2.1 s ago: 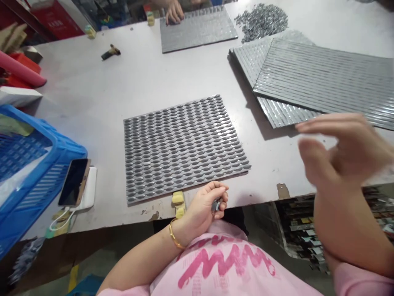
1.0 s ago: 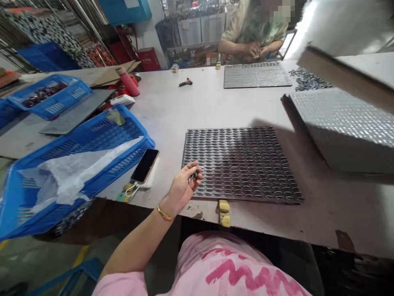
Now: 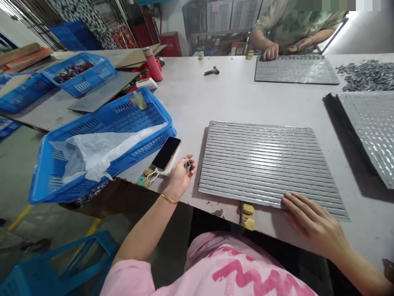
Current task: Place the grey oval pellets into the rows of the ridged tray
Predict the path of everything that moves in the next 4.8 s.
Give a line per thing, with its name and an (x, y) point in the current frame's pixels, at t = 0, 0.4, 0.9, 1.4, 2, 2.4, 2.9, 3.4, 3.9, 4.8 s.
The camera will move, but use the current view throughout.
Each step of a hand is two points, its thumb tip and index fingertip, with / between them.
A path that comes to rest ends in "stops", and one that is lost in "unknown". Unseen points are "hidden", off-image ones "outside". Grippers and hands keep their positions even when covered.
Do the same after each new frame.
handful of grey oval pellets: (188, 165) (214, 153) (239, 152) (234, 145) (226, 151) (227, 149) (230, 149) (232, 148) (228, 147) (226, 151)
grey oval pellet: hidden hidden (245, 149) (242, 142) (236, 141) stops
left hand: (190, 160)/(192, 156) (219, 144)/(220, 144) (244, 145)/(242, 145) (241, 137)/(240, 141) (229, 145)/(230, 143) (225, 140)/(230, 141) (235, 139)/(237, 140) (237, 141)/(238, 141) (229, 138)/(231, 139) (229, 147)/(230, 142)
right hand: (290, 211)/(285, 199) (281, 207)/(273, 196) (250, 148)/(247, 145) (243, 143)/(240, 141) (240, 141)/(235, 140) (242, 140)/(235, 136) (241, 143)/(240, 143) (249, 139)/(245, 140) (246, 143)/(246, 143) (246, 138)/(246, 139)

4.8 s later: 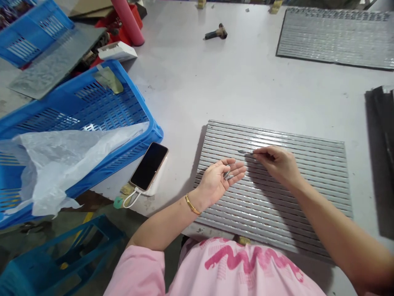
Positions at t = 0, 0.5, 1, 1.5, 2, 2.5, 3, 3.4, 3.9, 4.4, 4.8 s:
handful of grey oval pellets: (227, 175) (226, 176) (235, 178) (245, 186) (248, 187) (244, 184) (244, 179) (248, 182) (249, 186) (250, 183) (250, 180)
grey oval pellet: hidden hidden hidden hidden (262, 176) (262, 154) stops
grey oval pellet: hidden hidden hidden hidden hidden hidden hidden hidden (263, 179) (274, 157) (273, 157)
left hand: (231, 170)/(233, 162) (230, 165)/(235, 163) (231, 156)/(247, 164) (253, 165)/(264, 175) (265, 173)/(257, 183) (255, 173)/(255, 173) (243, 156)/(250, 164) (244, 155)/(254, 162) (265, 179)/(258, 179) (261, 177)/(257, 175) (259, 176)/(257, 176)
right hand: (254, 155)/(254, 154) (255, 154)/(252, 153) (248, 170)/(241, 163) (260, 181)/(250, 175) (268, 184)/(261, 180) (268, 159)/(261, 157) (266, 167)/(257, 159) (256, 180)/(246, 178) (267, 182)/(259, 178) (282, 161)/(275, 161) (279, 162)/(271, 159)

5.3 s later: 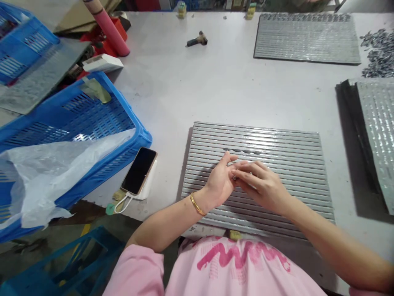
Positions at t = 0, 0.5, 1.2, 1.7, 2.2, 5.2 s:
grey oval pellet: (227, 150) (227, 150) (227, 150) (227, 150) (227, 150) (221, 139)
grey oval pellet: (237, 150) (237, 150) (237, 150) (237, 150) (237, 150) (230, 140)
grey oval pellet: (247, 151) (247, 151) (247, 151) (247, 151) (247, 151) (239, 141)
grey oval pellet: (257, 152) (257, 152) (257, 152) (257, 152) (257, 152) (249, 142)
grey oval pellet: hidden (268, 156) (264, 153) (268, 152) (266, 153) (260, 144)
left hand: (228, 150)/(237, 159) (238, 167)/(237, 165) (238, 170)/(239, 169) (239, 171)/(240, 170) (238, 172)/(240, 171) (191, 164)/(189, 160)
right hand: (242, 181)/(232, 174) (275, 161)/(269, 159) (265, 154)/(265, 153) (273, 153)/(267, 151) (267, 151)/(267, 153) (320, 187)/(312, 186)

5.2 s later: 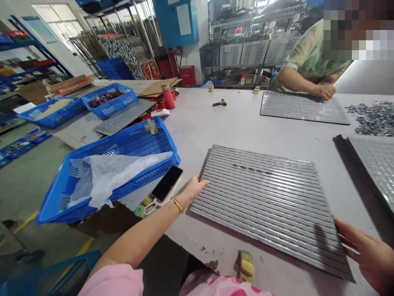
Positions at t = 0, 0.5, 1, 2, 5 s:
grey ridged tray: (263, 197) (260, 185) (252, 187) (251, 184) (220, 118)
grey oval pellet: (244, 168) (238, 164) (237, 161) (240, 161) hidden
grey oval pellet: (252, 169) (246, 165) (246, 163) (248, 162) hidden
grey oval pellet: (260, 171) (254, 167) (252, 164) (253, 163) hidden
grey oval pellet: (269, 173) (262, 169) (261, 166) (263, 165) hidden
left hand: (210, 182)/(208, 179) (199, 183)/(195, 176) (197, 188)/(192, 182) (197, 188)/(194, 182) (186, 121)/(182, 121)

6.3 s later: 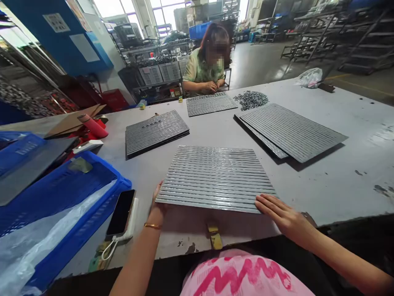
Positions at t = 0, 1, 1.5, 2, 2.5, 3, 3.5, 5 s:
stack of grey ridged trays: (288, 132) (323, 136) (318, 139) (314, 136) (318, 136) (320, 132) stops
right hand: (274, 210)/(256, 203) (308, 155)/(311, 146) (313, 158)/(304, 150) (291, 146)/(303, 143) (258, 134)/(259, 130) (267, 151)/(268, 141) (260, 187)/(253, 173) (243, 98)/(249, 96)

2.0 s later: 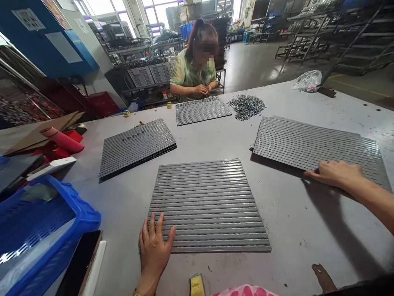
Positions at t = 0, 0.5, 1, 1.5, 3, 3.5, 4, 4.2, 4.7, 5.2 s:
stack of grey ridged trays: (320, 152) (324, 151) (325, 145) stops
pile of grey oval pellets: (247, 106) (247, 106) (247, 106) (247, 106) (245, 105) (234, 131) (233, 144) (233, 144) (233, 144) (235, 139)
left hand: (172, 227)/(162, 214) (171, 228)/(162, 214) (172, 227)/(163, 214) (187, 248)/(184, 233) unknown
right hand: (295, 167)/(309, 162) (256, 148)/(257, 143) (267, 172)/(268, 158) (260, 223)/(252, 203) (238, 105)/(245, 102) (231, 130)/(229, 125) (252, 102)/(262, 98) (248, 102)/(256, 98) (240, 107)/(241, 106) (251, 116)/(252, 111)

